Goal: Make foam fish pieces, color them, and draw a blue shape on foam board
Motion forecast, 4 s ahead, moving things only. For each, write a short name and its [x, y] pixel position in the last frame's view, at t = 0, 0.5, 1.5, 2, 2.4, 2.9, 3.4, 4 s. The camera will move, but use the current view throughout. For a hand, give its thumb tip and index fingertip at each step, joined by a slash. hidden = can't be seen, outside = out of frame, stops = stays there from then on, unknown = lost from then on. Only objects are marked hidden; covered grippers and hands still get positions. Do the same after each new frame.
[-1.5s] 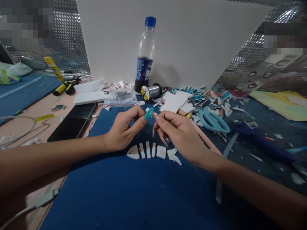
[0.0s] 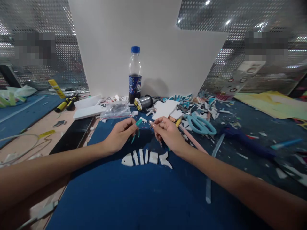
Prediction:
left hand: [139, 123]/[134, 132] [139, 124]/[134, 133] [136, 124]/[132, 132] [137, 125]/[133, 132] [137, 128]/[134, 134] [137, 127]/[134, 133] [140, 137]/[138, 142] [139, 136]/[139, 139]
right hand: [150, 121]/[155, 125] [151, 121]/[156, 125] [149, 125]/[155, 127] [150, 128]/[154, 122] [148, 168]/[152, 150] [148, 169]/[152, 149] [151, 166]/[155, 150] [150, 160]/[153, 140]

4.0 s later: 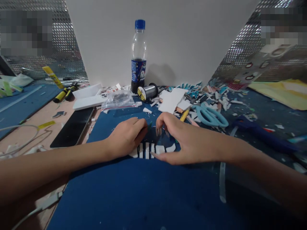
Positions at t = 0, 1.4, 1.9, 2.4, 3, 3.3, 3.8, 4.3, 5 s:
left hand: [145, 128]/[144, 131] [140, 116]/[137, 123] [142, 118]/[139, 125] stops
right hand: [158, 154]/[160, 133] [158, 116]/[156, 126] [157, 117]/[157, 127] [157, 117]/[157, 127] [157, 116]/[159, 128] [158, 116]/[160, 129] [157, 117]/[160, 130] [155, 118]/[160, 130] [155, 119]/[161, 130]

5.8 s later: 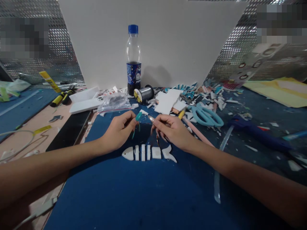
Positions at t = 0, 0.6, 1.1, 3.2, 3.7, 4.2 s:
light blue scissors: [203, 115] [203, 115] [203, 115] [225, 78] [195, 105] [185, 115]
thin clear thread: [145, 123] [146, 123] [148, 127] [143, 119] [139, 119] [139, 119]
left hand: [137, 119]/[133, 127] [138, 118]/[136, 126] [144, 131]/[142, 126] [135, 113]/[133, 123] [131, 111]/[131, 119] [131, 112]/[130, 120]
right hand: [150, 120]/[155, 130] [150, 121]/[154, 129] [149, 124]/[152, 129] [216, 78]/[214, 92] [197, 66]/[205, 111] [178, 100]/[205, 116]

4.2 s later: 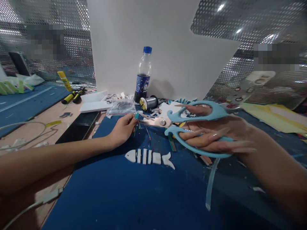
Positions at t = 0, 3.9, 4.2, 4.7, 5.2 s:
light blue scissors: [187, 127] [196, 122] [194, 123] [198, 125] [205, 130]
left hand: [137, 118]/[135, 125] [143, 130]/[140, 128] [137, 126]/[130, 127] [138, 123]/[133, 129] [148, 118]/[143, 123]
right hand: [181, 113]/[203, 129] [193, 122]/[196, 118] [192, 122]/[197, 120] [176, 113]/[177, 111] [150, 140]/[147, 142]

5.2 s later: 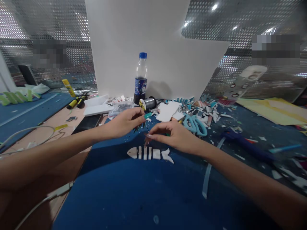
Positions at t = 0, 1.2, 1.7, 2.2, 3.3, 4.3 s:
white segmented foam fish: [150, 153] [160, 147] [165, 147] [166, 150] [164, 151] [162, 150]
left hand: [146, 117]/[142, 122] [151, 150]/[140, 141] [152, 145]/[147, 135] [152, 147]/[152, 137] [152, 149]/[150, 142] [151, 148]/[149, 141]
right hand: [149, 136]/[147, 139] [161, 115]/[162, 123] [159, 120]/[162, 129] [167, 114]/[170, 124] [166, 113]/[170, 124] [160, 135]/[172, 140]

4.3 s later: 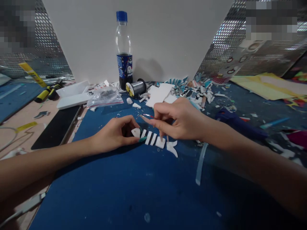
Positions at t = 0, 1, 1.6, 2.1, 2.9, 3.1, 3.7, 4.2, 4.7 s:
white segmented foam fish: [153, 139] [154, 137] [154, 137] [153, 137] [144, 131] [142, 132] [143, 133] [141, 132] [140, 135]
right hand: [148, 124]/[163, 128] [150, 122]/[166, 127] [150, 127]/[163, 130] [149, 128]/[162, 132] [138, 113]/[149, 121] [137, 117]/[148, 123] [136, 119]/[147, 122] [134, 121]/[146, 124] [132, 123]/[144, 126]

